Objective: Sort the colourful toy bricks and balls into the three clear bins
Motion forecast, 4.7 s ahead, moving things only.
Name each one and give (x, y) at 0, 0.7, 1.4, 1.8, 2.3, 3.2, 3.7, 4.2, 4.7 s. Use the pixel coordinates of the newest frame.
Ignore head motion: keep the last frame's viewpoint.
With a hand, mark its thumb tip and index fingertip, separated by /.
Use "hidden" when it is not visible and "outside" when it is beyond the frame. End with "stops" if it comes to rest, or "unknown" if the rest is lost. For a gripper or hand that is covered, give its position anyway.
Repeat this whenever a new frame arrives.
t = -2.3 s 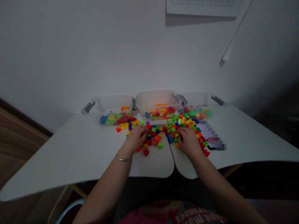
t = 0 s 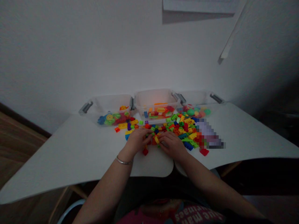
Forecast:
long yellow brick: (157, 140) (159, 140) (160, 136) (161, 136) (158, 133) (150, 126) (138, 117) (119, 108) hidden
left hand: (150, 135)/(153, 133) (119, 111)/(119, 111) (138, 118)/(138, 111) (162, 140)/(163, 134) (155, 136)/(157, 132) (149, 128)/(150, 124) (137, 121)/(137, 116) (118, 110)/(123, 108) (126, 115)/(125, 109)
right hand: (160, 143)/(158, 143) (162, 143)/(161, 144) (162, 141)/(162, 139) (162, 140)/(162, 137) (164, 140)/(160, 136) (175, 133)/(173, 127) stops

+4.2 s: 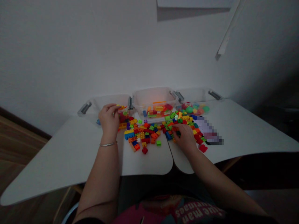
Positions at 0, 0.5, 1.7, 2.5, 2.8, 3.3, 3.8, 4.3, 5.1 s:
small orange brick: hidden hidden (164, 135) (144, 126) (126, 123) (109, 103) hidden hidden hidden
left hand: (116, 109)/(120, 107) (124, 115)/(123, 109) (165, 139)/(165, 136) (148, 125)/(149, 122) (130, 119)/(131, 118) (116, 109)/(117, 103) (120, 111)/(121, 109) (137, 116)/(137, 108) (150, 133)/(155, 132)
right hand: (174, 131)/(172, 127) (174, 131)/(172, 127) (165, 141)/(164, 140) (178, 131)/(176, 126) (175, 132)/(171, 131) (177, 133)/(175, 130) (175, 133)/(172, 132) (171, 134)/(168, 134) (178, 132)/(178, 127)

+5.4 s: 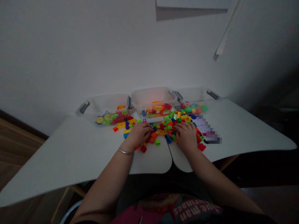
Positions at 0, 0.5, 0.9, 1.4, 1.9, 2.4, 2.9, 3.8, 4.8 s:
small green brick: hidden (162, 136) (161, 136) (141, 125) (120, 114) hidden hidden hidden hidden
left hand: (151, 132)/(154, 132) (159, 139)/(161, 135) (160, 139)/(161, 138) (152, 131)/(154, 131) (116, 115)/(120, 114) (123, 113)/(116, 105) (123, 116)/(118, 106) (151, 131)/(154, 132) (155, 132)/(156, 129)
right hand: (178, 130)/(173, 127) (167, 138)/(163, 139) (166, 137)/(164, 138) (170, 132)/(169, 129) (179, 127)/(181, 121) (179, 128)/(179, 122) (179, 128)/(178, 124) (179, 128)/(176, 125) (165, 141)/(154, 136)

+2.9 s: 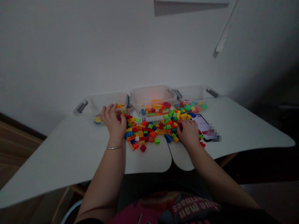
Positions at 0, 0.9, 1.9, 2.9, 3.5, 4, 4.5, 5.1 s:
small red brick: hidden hidden (154, 131) (106, 102) hidden hidden hidden hidden
left hand: (122, 115)/(117, 105) (151, 131)/(154, 131) (155, 131)/(155, 128) (110, 107)/(114, 102) (125, 113)/(123, 106) (158, 128)/(160, 126) (150, 125)/(154, 125) (148, 125)/(152, 125)
right hand: (179, 126)/(178, 123) (179, 126)/(175, 124) (165, 140)/(154, 135) (167, 138)/(159, 135) (167, 135)/(162, 132) (165, 134)/(163, 130) (165, 132)/(164, 132) (170, 101)/(170, 95)

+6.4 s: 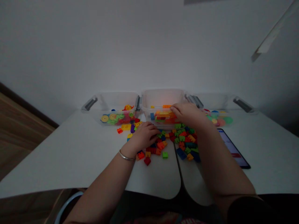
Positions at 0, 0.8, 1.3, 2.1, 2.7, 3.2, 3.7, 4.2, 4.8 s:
lime green brick: (159, 136) (159, 134) (159, 133) (175, 101) (179, 104) hidden hidden hidden hidden
bright orange square brick: hidden hidden hidden hidden hidden (153, 131) (154, 126) (154, 122) (177, 102)
left hand: (158, 138)/(161, 134) (161, 136)/(161, 133) (159, 137)/(158, 131) (155, 127)/(156, 125) (154, 131)/(155, 130) (153, 132)/(155, 129) (155, 128)/(157, 123) (152, 121)/(154, 116) (155, 128)/(159, 125)
right hand: (172, 108)/(170, 111) (164, 115)/(161, 112) (164, 132)/(162, 132) (174, 105)/(170, 98) (177, 104)/(173, 101) (174, 104)/(175, 110) (177, 101)/(174, 101) (159, 122)/(154, 120) (177, 103)/(176, 101)

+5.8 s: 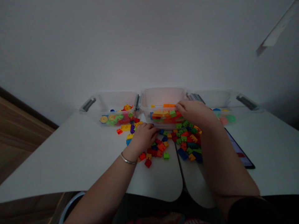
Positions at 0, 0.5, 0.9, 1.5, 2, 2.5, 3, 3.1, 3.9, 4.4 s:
dark red brick: hidden hidden (154, 129) (155, 122) (165, 109) (180, 103) hidden hidden hidden hidden
red square brick: hidden hidden hidden hidden hidden hidden hidden hidden (158, 137) (160, 127)
left hand: (157, 134)/(159, 131) (156, 133)/(157, 134) (155, 130)/(157, 130) (156, 125)/(153, 120) (157, 125)/(153, 122) (159, 130)/(159, 129) (158, 139)/(162, 137) (156, 140)/(160, 137) (156, 138)/(158, 136) (156, 129)/(159, 125)
right hand: (178, 106)/(178, 110) (180, 102)/(177, 104) (173, 108)/(171, 109) (158, 121)/(156, 121) (164, 112)/(164, 109) (180, 104)/(176, 102) (177, 108)/(176, 112) (176, 108)/(176, 112) (176, 104)/(173, 104) (163, 123)/(159, 120)

